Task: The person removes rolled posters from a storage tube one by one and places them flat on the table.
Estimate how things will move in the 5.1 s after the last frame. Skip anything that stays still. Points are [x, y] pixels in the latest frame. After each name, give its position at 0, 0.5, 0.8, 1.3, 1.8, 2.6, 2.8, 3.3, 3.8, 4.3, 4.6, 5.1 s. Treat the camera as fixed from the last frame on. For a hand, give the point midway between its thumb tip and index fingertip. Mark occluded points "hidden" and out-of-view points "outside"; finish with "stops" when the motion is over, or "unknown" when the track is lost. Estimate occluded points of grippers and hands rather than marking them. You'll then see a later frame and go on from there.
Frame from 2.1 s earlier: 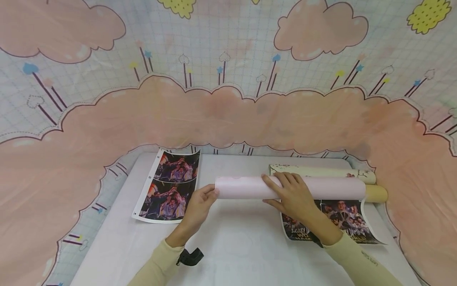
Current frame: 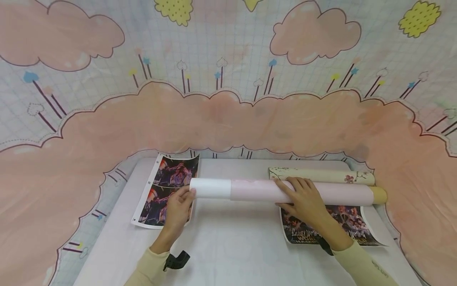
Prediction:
pink storage tube: [302, 192] [307, 193] [310, 192] [314, 191] [318, 193] [323, 193] [324, 193] [330, 193] [338, 193] [337, 183] [335, 179] [332, 175]
purple team photo poster with white back: [211, 188] [212, 189] [211, 188] [211, 189] [211, 190] [212, 188] [212, 188] [210, 187] [201, 185] stops
left hand: [191, 188] [186, 188] [183, 188] [176, 188] [172, 188] [166, 187] [165, 187] [157, 187] [150, 188] stops
right hand: [270, 192] [277, 193] [280, 192] [283, 192] [287, 192] [295, 194] [293, 192] [299, 191] [308, 188] [308, 181] [306, 178] [305, 175]

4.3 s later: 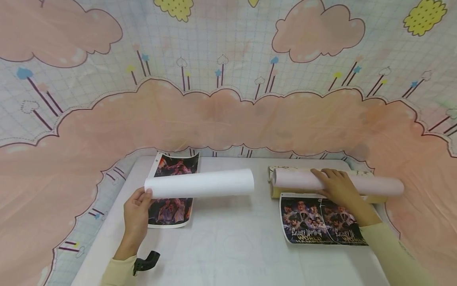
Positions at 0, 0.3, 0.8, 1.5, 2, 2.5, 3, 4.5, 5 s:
pink storage tube: [338, 183] [336, 178] [333, 175] [328, 171] [326, 169] [321, 169] stops
purple team photo poster with white back: [200, 184] [200, 185] [199, 185] [198, 187] [197, 187] [196, 188] [198, 189] [224, 180] [229, 184]
cream floral tube: [318, 168] [318, 168] [318, 168] [314, 160] stops
left hand: [148, 187] [147, 187] [146, 188] [146, 190] [144, 190] [143, 191] [145, 193] [183, 180] [191, 184]
right hand: [309, 181] [306, 177] [306, 174] [303, 169] [301, 168] [297, 168] [300, 162] [269, 185] [253, 187]

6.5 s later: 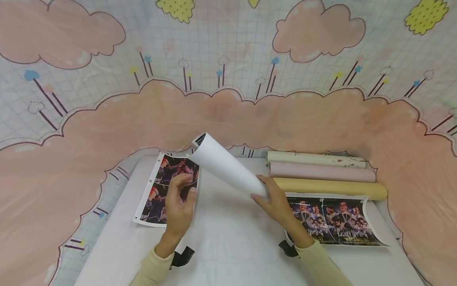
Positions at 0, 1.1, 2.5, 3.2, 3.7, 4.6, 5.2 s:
purple team photo poster with white back: [228, 168] [231, 174] [229, 176] [237, 178] [240, 182] [242, 194] [241, 195]
left hand: [189, 181] [215, 185] [208, 186] [201, 184] [201, 183] [202, 187] [202, 187]
right hand: [249, 186] [245, 189] [248, 189] [263, 182] [266, 184] [272, 186] [269, 184]

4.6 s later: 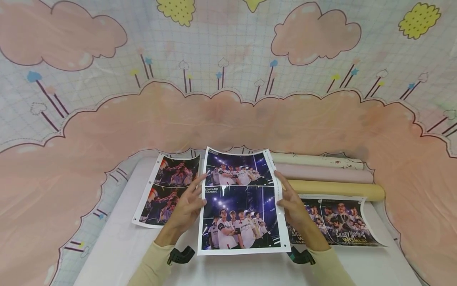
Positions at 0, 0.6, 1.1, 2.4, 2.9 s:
purple team photo poster with white back: [241, 195] [240, 195] [237, 196] [231, 192] [231, 192]
right hand: [271, 187] [268, 184] [264, 187] [256, 186] [254, 187]

